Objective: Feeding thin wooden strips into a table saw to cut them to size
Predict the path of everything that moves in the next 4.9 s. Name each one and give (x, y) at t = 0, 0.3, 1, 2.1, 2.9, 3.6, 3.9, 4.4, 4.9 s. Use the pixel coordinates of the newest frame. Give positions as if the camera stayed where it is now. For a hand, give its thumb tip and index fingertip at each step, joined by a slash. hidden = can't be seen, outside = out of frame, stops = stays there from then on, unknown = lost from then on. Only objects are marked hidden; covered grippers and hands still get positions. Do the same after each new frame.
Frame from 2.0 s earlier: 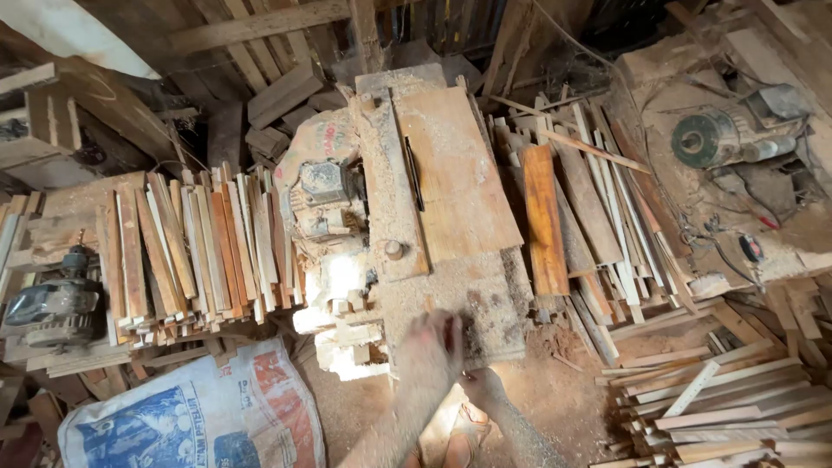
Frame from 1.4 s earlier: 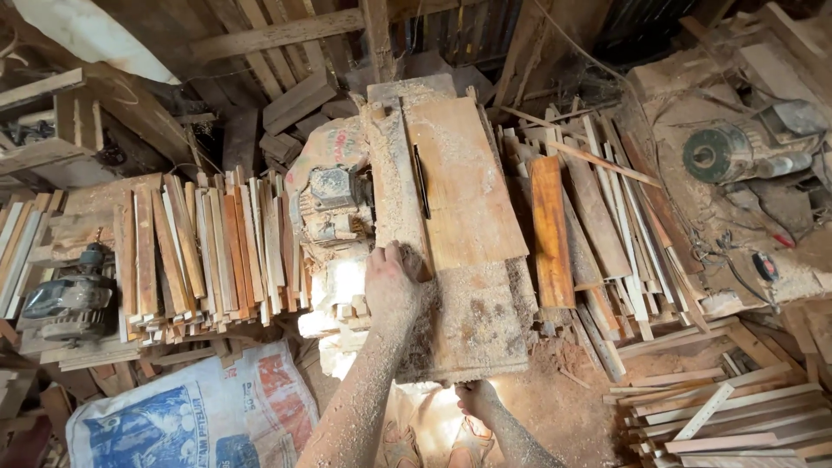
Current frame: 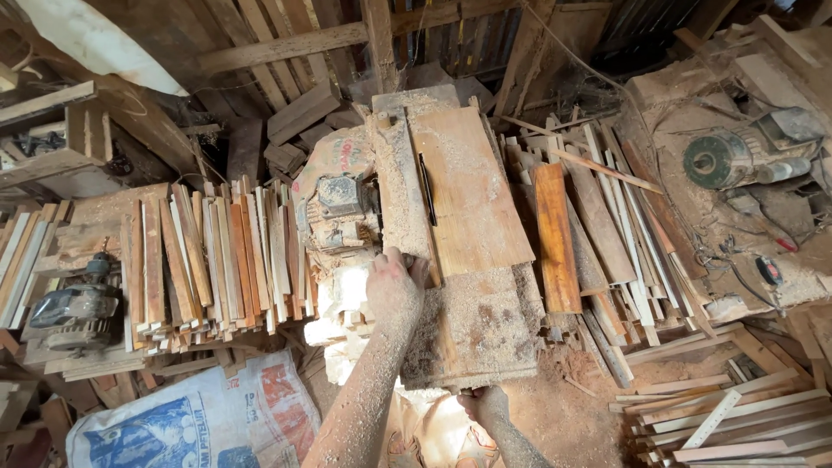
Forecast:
left hand: (420, 256)/(400, 263) (417, 267)/(400, 263) (462, 378)/(459, 398) (452, 370)/(458, 396) (425, 363)/(406, 379) (398, 324)/(410, 350) (395, 324)/(409, 349) (396, 323)/(412, 353) (392, 325)/(409, 346)
right hand: (459, 396)/(477, 401) (459, 398)/(480, 398) (477, 386)/(471, 385) (466, 388)/(469, 400) (464, 394)/(468, 419) (452, 337)/(464, 362) (422, 307)/(438, 328) (415, 314)/(431, 332) (413, 306)/(420, 331)

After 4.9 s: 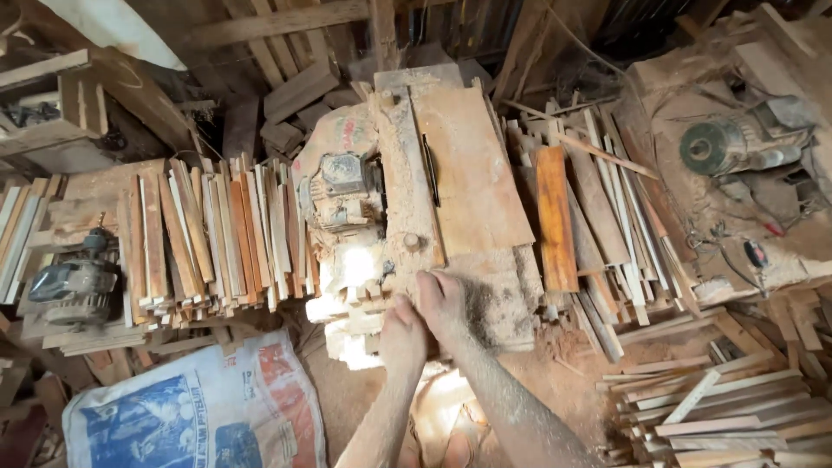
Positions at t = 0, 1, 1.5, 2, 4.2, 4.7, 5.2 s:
left hand: (399, 296)/(414, 317) (392, 312)/(386, 310) (422, 308)/(414, 304) (430, 259)/(402, 243) (415, 241)/(405, 242) (419, 243)/(404, 249) (427, 232)/(414, 244)
right hand: (419, 278)/(426, 302) (428, 276)/(434, 300) (469, 337)/(472, 371) (466, 369)/(471, 369) (455, 393)/(459, 388) (460, 388)/(463, 390) unknown

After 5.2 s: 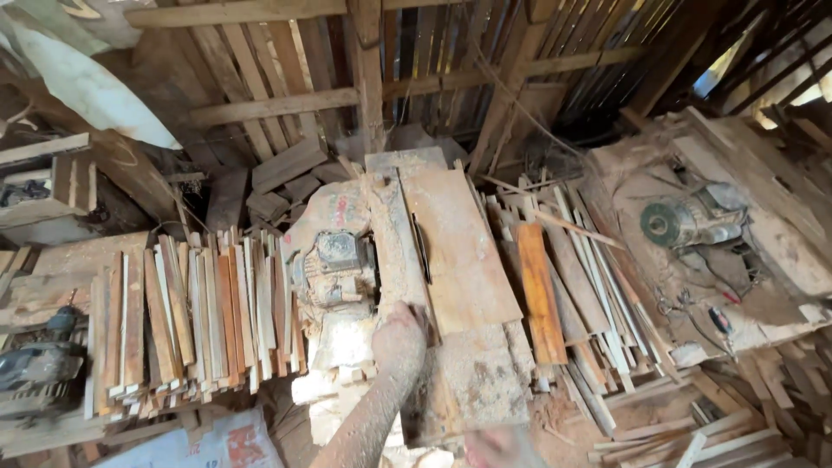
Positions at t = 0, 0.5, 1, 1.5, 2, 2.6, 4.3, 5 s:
orange and dark brown wooden plank: (539, 292) (539, 292) (539, 292) (539, 292) (539, 292) (539, 292) (549, 374) (475, 387)
left hand: (419, 308)/(406, 319) (419, 309)/(410, 319) (386, 292)/(380, 308) (375, 354)/(362, 373) (375, 365)/(364, 370) (366, 361)/(357, 364) (534, 374)/(575, 348) (459, 411)/(472, 372)

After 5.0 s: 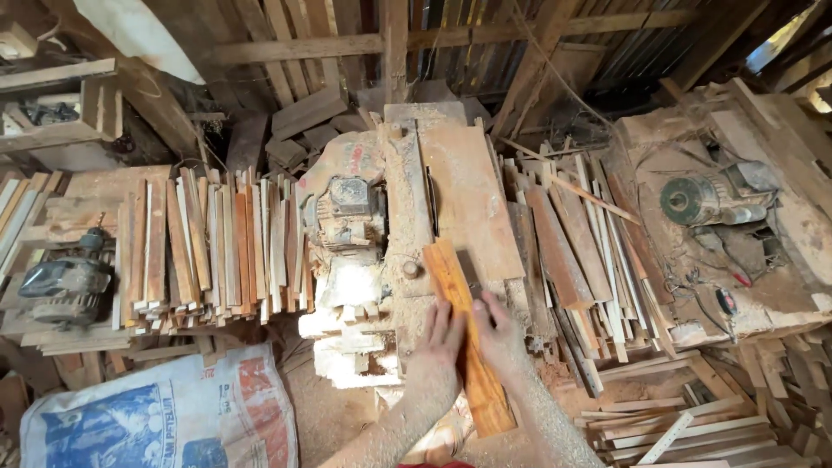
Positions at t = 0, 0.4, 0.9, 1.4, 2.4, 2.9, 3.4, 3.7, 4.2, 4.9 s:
orange and dark brown wooden plank: (468, 335) (464, 325) (459, 300) (458, 284) (454, 261) (452, 251) (450, 241) (449, 239) (447, 232) (446, 230)
left hand: (449, 352)/(465, 318) (460, 360)/(450, 348) (470, 402)/(450, 332) (448, 381)/(450, 313) (441, 331)/(447, 287) (435, 321)/(445, 279) (439, 320)/(441, 282) (435, 312)/(439, 266) (441, 314)/(439, 267) (438, 308)/(438, 263)
right hand: (471, 307)/(479, 293) (465, 295)/(470, 297) (435, 288)/(463, 284) (434, 265)/(461, 273) (433, 242)/(456, 249) (429, 229)/(450, 239) (426, 251)/(450, 251) (433, 245)/(449, 251) (430, 239)/(449, 242) (431, 235)/(452, 239)

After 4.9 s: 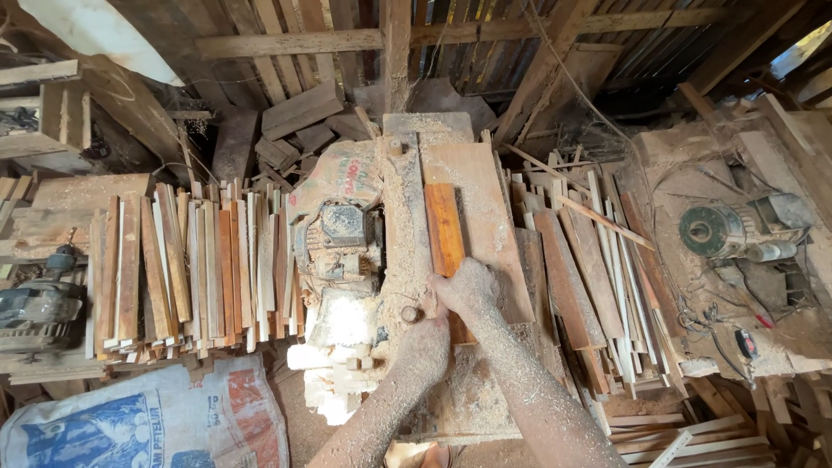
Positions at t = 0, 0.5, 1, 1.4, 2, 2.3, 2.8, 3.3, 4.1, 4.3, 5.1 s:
orange and dark brown wooden plank: (450, 263) (449, 260) (454, 291) (479, 411) (482, 349) (471, 377) (460, 348) (459, 331) (456, 300) (453, 294) (453, 280)
left hand: (438, 352)/(440, 301) (448, 346)/(441, 303) (444, 374)/(442, 375) (434, 444)/(452, 424) (491, 392)/(468, 371) (474, 459)/(462, 431) (448, 457)/(449, 388) (440, 441)/(448, 367) (441, 392)/(445, 333) (441, 384)/(442, 324) (451, 372)/(441, 312)
right hand: (434, 278)/(457, 280) (430, 274)/(457, 275) (437, 306)/(453, 321) (456, 422)/(476, 422) (487, 362)/(489, 348) (457, 379)/(487, 346) (440, 349)/(478, 320) (442, 332)/(466, 314) (436, 299)/(473, 277) (435, 291)/(471, 270) (460, 293)/(472, 284)

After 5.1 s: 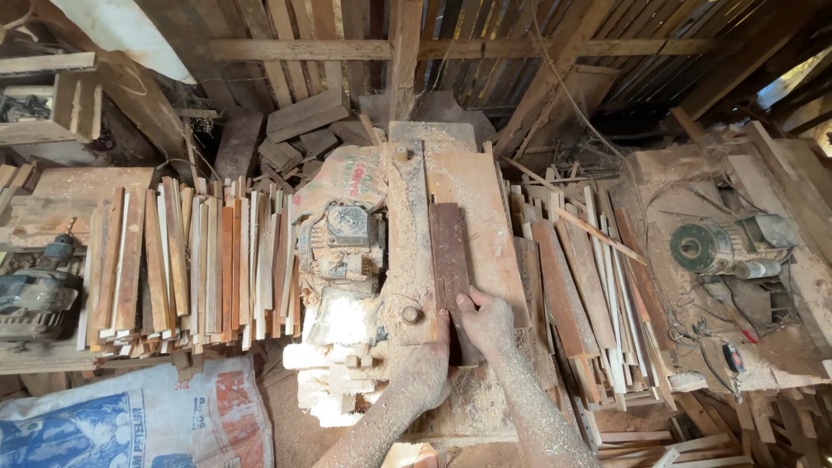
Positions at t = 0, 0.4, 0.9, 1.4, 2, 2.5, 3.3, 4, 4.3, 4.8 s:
orange and dark brown wooden plank: (455, 282) (454, 273) (453, 263) (453, 260) (452, 257) (452, 255) stops
left hand: (449, 372)/(441, 313) (443, 363)/(442, 302) (441, 352)/(440, 292) (449, 346)/(439, 287) (450, 343)/(439, 284) (448, 340)/(440, 281) (447, 335)/(441, 279) stops
right hand: (461, 295)/(472, 287) (460, 286)/(471, 278) (460, 276)/(470, 269) (460, 273)/(470, 266) (460, 267)/(469, 264) (460, 265)/(468, 262) stops

